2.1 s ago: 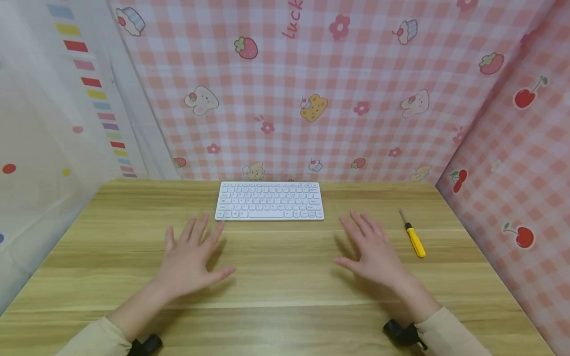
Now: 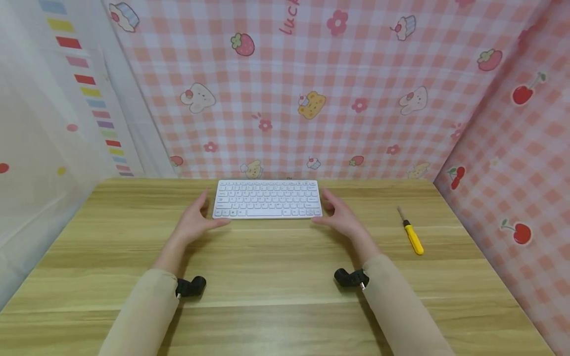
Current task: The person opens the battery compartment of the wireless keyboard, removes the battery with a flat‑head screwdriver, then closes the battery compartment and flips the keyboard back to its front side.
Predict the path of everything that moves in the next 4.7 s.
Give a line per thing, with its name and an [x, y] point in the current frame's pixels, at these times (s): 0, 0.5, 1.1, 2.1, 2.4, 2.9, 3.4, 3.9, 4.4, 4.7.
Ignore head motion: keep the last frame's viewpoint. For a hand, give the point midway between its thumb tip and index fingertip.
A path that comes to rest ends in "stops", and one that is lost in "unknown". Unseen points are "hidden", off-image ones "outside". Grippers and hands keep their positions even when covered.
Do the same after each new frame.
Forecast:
white wireless keyboard: [268, 199] [267, 198] [267, 201] [276, 209] [277, 216] [280, 230] [280, 237] [281, 240] stops
left hand: [220, 203] [224, 204] [221, 207] [226, 215] [224, 222] [225, 235] [225, 243] stops
right hand: [314, 202] [311, 202] [311, 203] [324, 213] [330, 220] [336, 239] [336, 243] stops

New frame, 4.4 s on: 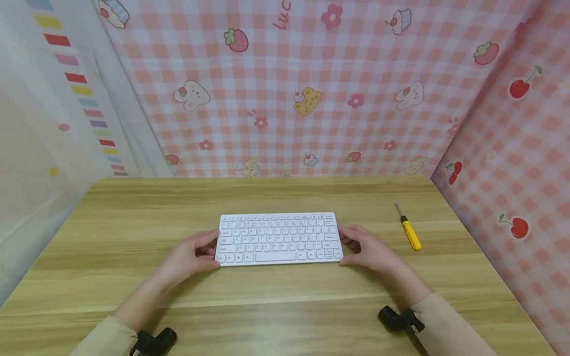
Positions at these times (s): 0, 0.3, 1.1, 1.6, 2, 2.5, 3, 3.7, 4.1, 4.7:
white wireless keyboard: [279, 238] [279, 240] [280, 247] [280, 247] [280, 247] [280, 247] [280, 247] [279, 248] [279, 240] [287, 226]
left hand: [222, 244] [222, 244] [222, 247] [258, 232] [295, 236] [324, 239] [334, 242] [336, 245] [338, 232] [337, 199]
right hand: [334, 240] [335, 242] [338, 248] [338, 248] [343, 250] [361, 240] [373, 235] [376, 235] [370, 231] [355, 227]

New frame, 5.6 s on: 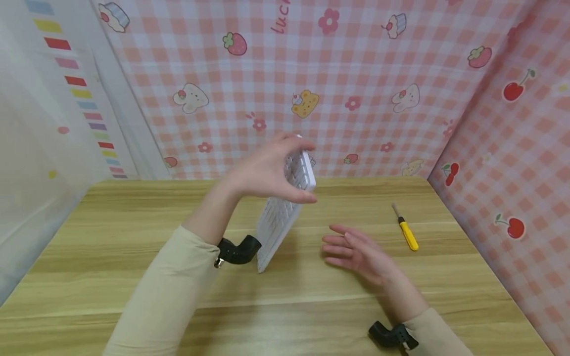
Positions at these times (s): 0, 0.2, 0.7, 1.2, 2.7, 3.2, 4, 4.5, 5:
white wireless keyboard: [284, 208] [282, 204] [288, 202] [288, 196] [277, 217] [278, 228] [272, 240] [274, 244] [274, 245]
small white battery cover: hidden hidden hidden hidden [323, 200] [322, 204] [315, 214] [315, 218] [315, 219]
left hand: [313, 172] [304, 167] [288, 158] [277, 155] [225, 200] [222, 215] [218, 228] [221, 232] [221, 233]
right hand: [332, 229] [328, 230] [318, 230] [315, 231] [334, 224] [335, 224] [329, 230] stops

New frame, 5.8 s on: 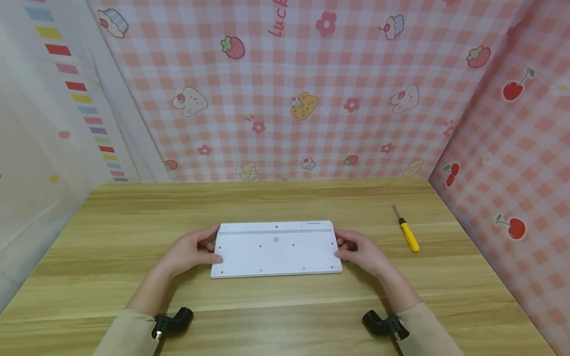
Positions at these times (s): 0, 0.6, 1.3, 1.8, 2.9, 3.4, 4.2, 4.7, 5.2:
left hand: [223, 238] [224, 239] [234, 221] [263, 217] [283, 224] stops
right hand: [331, 237] [331, 239] [332, 237] [331, 234] [319, 222] [313, 223] stops

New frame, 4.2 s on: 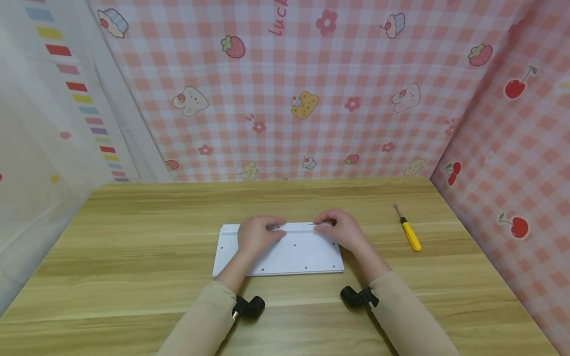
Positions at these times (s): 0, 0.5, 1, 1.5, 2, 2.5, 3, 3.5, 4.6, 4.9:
small white battery cover: [314, 225] [314, 225] [314, 225] [314, 224] [334, 215] [341, 215] [346, 213] [349, 213] stops
right hand: [313, 223] [311, 222] [312, 221] [315, 219] [333, 211] [340, 211] [345, 208] [351, 205] [395, 213] [397, 220]

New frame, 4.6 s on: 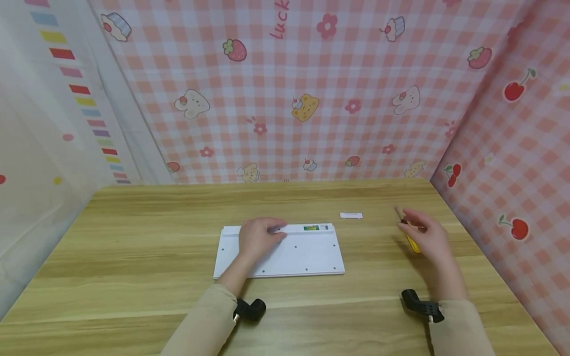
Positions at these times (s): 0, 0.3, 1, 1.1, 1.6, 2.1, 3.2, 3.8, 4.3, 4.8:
yellow-handled flat-head screwdriver: [409, 231] [409, 231] [408, 231] [409, 230] [406, 229] [404, 220] [357, 219] [345, 213] [340, 212] [334, 211]
right hand: [395, 215] [398, 221] [400, 231] [400, 231] [401, 232] [402, 223] [365, 211] [351, 200] [342, 196] [333, 195]

